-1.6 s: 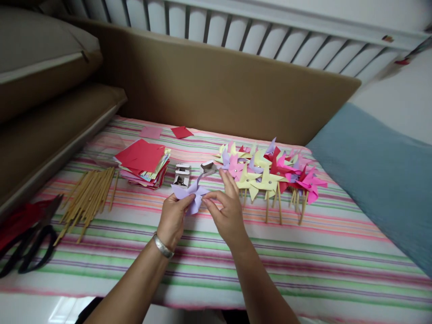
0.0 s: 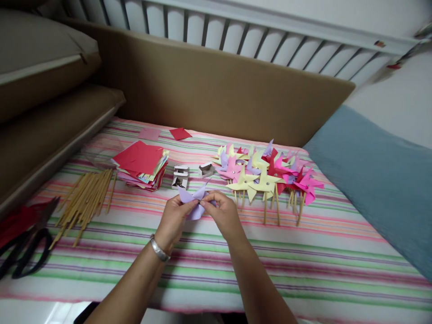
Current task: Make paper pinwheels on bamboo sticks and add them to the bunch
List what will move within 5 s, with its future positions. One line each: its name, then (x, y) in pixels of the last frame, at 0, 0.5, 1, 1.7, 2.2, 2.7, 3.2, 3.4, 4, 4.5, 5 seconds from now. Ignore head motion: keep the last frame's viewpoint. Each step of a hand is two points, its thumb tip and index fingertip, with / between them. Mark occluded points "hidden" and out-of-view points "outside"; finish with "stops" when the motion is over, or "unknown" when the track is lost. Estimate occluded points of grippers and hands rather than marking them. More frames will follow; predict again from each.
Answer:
purple paper pinwheel: (195, 201) (197, 201) (196, 202) (196, 201) (196, 199) (200, 227) (173, 262) (196, 297) (131, 222) (158, 188) (198, 210)
bamboo stick: (111, 193) (111, 193) (111, 193) (111, 193) (111, 193) (111, 193) (111, 193) (111, 193) (190, 232) (197, 209) (204, 202)
left hand: (201, 199)/(201, 195) (203, 202)/(201, 198) (202, 201)/(201, 198) (202, 202)/(201, 198) (203, 202)/(202, 196) (195, 241)/(202, 224) (157, 288)/(197, 259) outside/(214, 296) (132, 222)/(138, 210) (164, 189)/(159, 187) (200, 209)/(197, 207)
right hand: (202, 201)/(203, 203) (203, 201)/(205, 204) (202, 201)/(205, 205) (201, 201)/(203, 205) (202, 201)/(204, 189) (128, 206)/(131, 206) (122, 205)/(123, 213) (118, 207)/(122, 213) (185, 234)/(191, 241) (202, 215)/(200, 213) (211, 203)/(210, 204)

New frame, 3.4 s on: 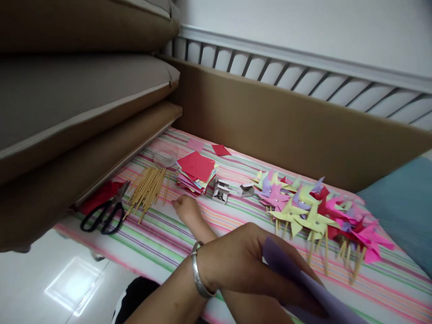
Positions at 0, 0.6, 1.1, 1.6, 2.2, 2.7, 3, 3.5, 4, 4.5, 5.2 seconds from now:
purple paper pinwheel: (314, 290) (241, 218) (236, 196) (250, 227) (271, 238) (270, 234) stops
bamboo stick: (166, 192) (231, 245) (233, 225) (247, 221) (260, 222) stops
left hand: (332, 317)/(323, 297) (244, 218)/(243, 211) (241, 199)/(235, 196) (259, 225)/(255, 223) (269, 230)/(275, 229) (266, 228)/(271, 226) (265, 227)/(270, 225) (264, 226)/(269, 226) (266, 227)/(266, 225) stops
right hand: (173, 201)/(176, 208) (230, 245)/(235, 254) (241, 232)/(239, 230) (259, 223)/(257, 224) (274, 227)/(270, 227) (274, 225)/(271, 226) (274, 225)/(271, 226) (273, 225)/(269, 226) stops

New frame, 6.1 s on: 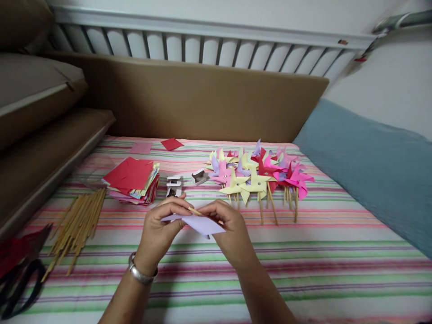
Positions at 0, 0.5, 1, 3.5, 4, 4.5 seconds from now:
purple paper pinwheel: (196, 223) (196, 223) (196, 222) (279, 183) stops
bamboo stick: (196, 212) (193, 212) (191, 211) (279, 209) stops
left hand: (191, 218)/(192, 217) (191, 216)/(190, 216) (188, 217)/(187, 217) outside/(123, 320) outside unknown
right hand: (199, 217)/(196, 214) (201, 217)/(194, 213) (200, 220)/(192, 212) (292, 230)/(287, 223) unknown

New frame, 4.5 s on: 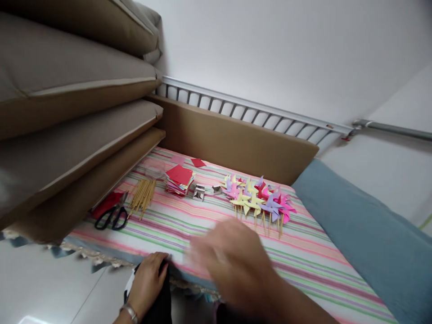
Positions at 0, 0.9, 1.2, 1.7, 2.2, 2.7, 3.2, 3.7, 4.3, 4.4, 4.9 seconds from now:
red paper square: (180, 175) (180, 175) (179, 173) (179, 174) (185, 173) (212, 189) (201, 191) (205, 192) (209, 199) stops

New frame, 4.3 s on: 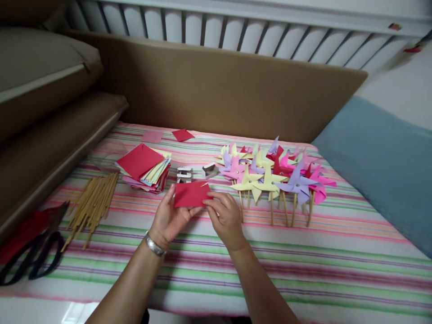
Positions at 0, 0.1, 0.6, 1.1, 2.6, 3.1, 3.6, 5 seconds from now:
red paper square: (192, 194) (191, 195) (191, 195) (198, 202) (206, 216) (209, 202) (200, 201) (197, 202)
left hand: (178, 184)/(193, 184) (182, 187)/(191, 183) (190, 195)/(192, 194) (200, 205)/(198, 202) (206, 218)/(205, 206) (209, 203)/(210, 201) (203, 200)/(200, 197) (202, 206)/(200, 203)
right hand: (210, 204)/(203, 202) (208, 205)/(201, 204) (202, 209)/(200, 209) (204, 209)/(199, 210) (207, 215)/(203, 196) (212, 199)/(216, 183) (212, 197)/(214, 184) (203, 207)/(202, 206)

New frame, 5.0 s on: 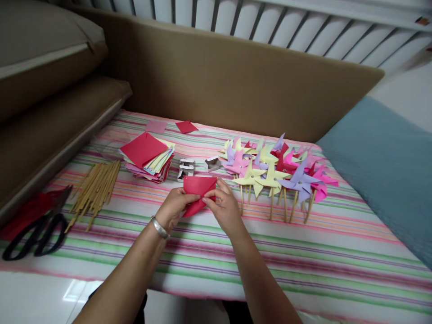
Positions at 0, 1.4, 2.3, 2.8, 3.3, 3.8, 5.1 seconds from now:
red paper square: (199, 193) (209, 210) (211, 193) (195, 188) (190, 186) (201, 194) (209, 208)
left hand: (204, 196)/(202, 194) (207, 217)/(208, 216) (212, 195)/(210, 194) (197, 187)/(194, 186) (192, 186)/(190, 186) (203, 196)/(203, 194) (208, 212)/(206, 212)
right hand: (204, 198)/(203, 198) (214, 213)/(204, 188) (213, 191)/(224, 173) (213, 193)/(219, 175) (203, 200)/(199, 200) (205, 198)/(203, 199) (212, 209)/(202, 192)

